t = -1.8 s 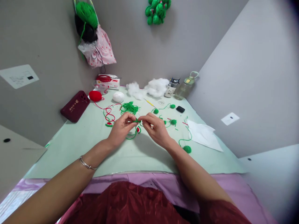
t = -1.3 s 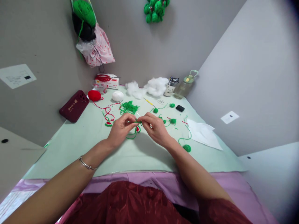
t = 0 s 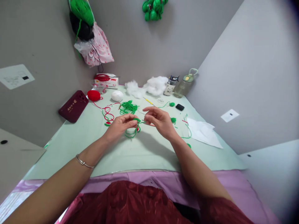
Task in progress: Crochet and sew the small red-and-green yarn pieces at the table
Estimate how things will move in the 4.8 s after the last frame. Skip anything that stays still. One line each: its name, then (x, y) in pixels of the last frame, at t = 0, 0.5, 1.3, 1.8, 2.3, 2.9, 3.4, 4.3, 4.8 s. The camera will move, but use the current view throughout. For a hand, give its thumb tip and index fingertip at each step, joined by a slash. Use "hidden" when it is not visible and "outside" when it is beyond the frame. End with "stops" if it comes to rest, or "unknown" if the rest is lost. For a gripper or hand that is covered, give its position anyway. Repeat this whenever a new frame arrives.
thin metal sewing needle: (144, 114) (144, 118) (143, 120) (142, 122) (141, 123) hidden hidden hidden (136, 123)
left hand: (138, 121)/(138, 120) (137, 121)/(138, 119) (138, 122)/(139, 121) (139, 123)/(139, 122) (139, 124)/(140, 125) (137, 120)/(137, 120) (140, 125)/(136, 126) (139, 125)/(135, 127) (140, 128)/(134, 128)
right hand: (146, 116)/(143, 113) (147, 115)/(146, 117) (148, 117)/(145, 120) (145, 120)/(143, 122) (144, 121)/(143, 123) (146, 115)/(143, 114) (141, 124)/(136, 126) (139, 123)/(133, 126) (137, 120)/(136, 123)

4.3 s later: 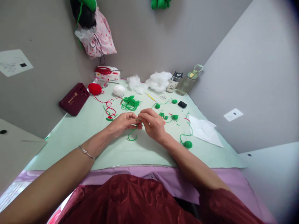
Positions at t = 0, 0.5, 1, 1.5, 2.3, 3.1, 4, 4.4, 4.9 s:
thin metal sewing needle: hidden (139, 118) (154, 100) (153, 106) (142, 112) (145, 114) (152, 109) (146, 114) (145, 115)
left hand: (142, 120)/(138, 122) (142, 123)/(136, 123) (142, 129)/(141, 128) (143, 121)/(141, 121) (144, 122)/(142, 122) (143, 120)/(141, 122) (141, 116)/(141, 114) stops
right hand: (142, 118)/(136, 121) (140, 115)/(139, 119) (155, 103)/(156, 107) (154, 105)/(154, 108) (141, 114)/(143, 116) (150, 108)/(149, 112) (154, 108)/(154, 111) (151, 113)/(147, 115) (151, 113)/(147, 116)

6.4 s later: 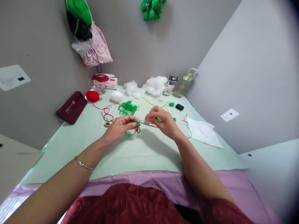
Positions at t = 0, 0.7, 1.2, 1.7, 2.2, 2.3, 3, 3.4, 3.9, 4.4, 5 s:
thin metal sewing needle: (143, 121) (142, 121) (143, 121) (141, 120) (140, 119) (140, 119) (139, 117) (149, 112) (145, 114) (144, 121) (143, 122)
left hand: (138, 123)/(140, 122) (139, 124)/(140, 123) (139, 124)/(141, 124) (139, 124)/(138, 122) (142, 127)/(136, 125) (141, 126)/(136, 125) (141, 129)/(136, 128) (140, 129)/(136, 126) (140, 127)/(137, 124) stops
right hand: (149, 119)/(145, 121) (148, 120)/(144, 122) (148, 120)/(144, 123) (143, 122)/(141, 121) (140, 125)/(136, 128) (140, 124)/(136, 128) (138, 120)/(139, 123) (151, 110)/(151, 113) (146, 114)/(146, 116) (148, 119)/(145, 121) (149, 121)/(146, 123)

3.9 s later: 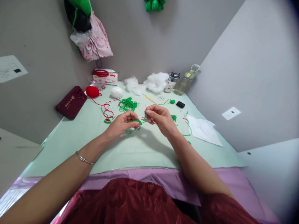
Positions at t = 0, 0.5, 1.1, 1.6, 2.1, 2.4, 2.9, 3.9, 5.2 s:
thin metal sewing needle: (145, 110) (144, 118) (144, 119) (142, 120) (141, 118) (141, 117) (140, 115) (144, 119) (143, 122)
right hand: (147, 111)/(146, 112) (149, 116)/(146, 118) (149, 117)/(146, 120) (146, 119)/(144, 121) (140, 120)/(136, 120) (139, 124)/(134, 125) (143, 113)/(144, 115) (149, 117)/(146, 120) (147, 120)/(144, 122)

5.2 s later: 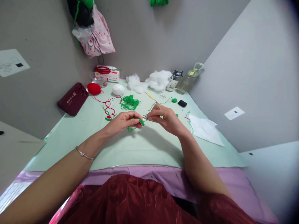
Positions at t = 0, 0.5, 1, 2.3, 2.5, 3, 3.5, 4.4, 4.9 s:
thin metal sewing needle: (145, 119) (143, 117) hidden (145, 116) (145, 116) (143, 118) (145, 115) (151, 109) (144, 117)
right hand: (149, 118)/(146, 120) (144, 117)/(140, 117) (143, 119)/(136, 121) (151, 113)/(147, 116) (151, 114)/(147, 117) (146, 117)/(143, 119) (141, 119)/(137, 120) (152, 107)/(151, 110) (149, 116)/(146, 118)

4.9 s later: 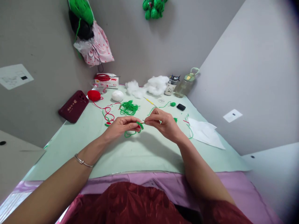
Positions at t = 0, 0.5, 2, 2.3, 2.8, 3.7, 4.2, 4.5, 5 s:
thin metal sewing needle: (143, 123) (144, 123) hidden (140, 124) (139, 123) (140, 128) (145, 116) (142, 120) (141, 121)
right hand: (148, 121)/(145, 123) (148, 122)/(146, 125) (141, 123)/(138, 126) (140, 119)/(139, 122) (141, 121)/(140, 124) (141, 120)/(139, 121) (149, 115)/(148, 117) (148, 118)/(144, 121) (146, 120)/(143, 123)

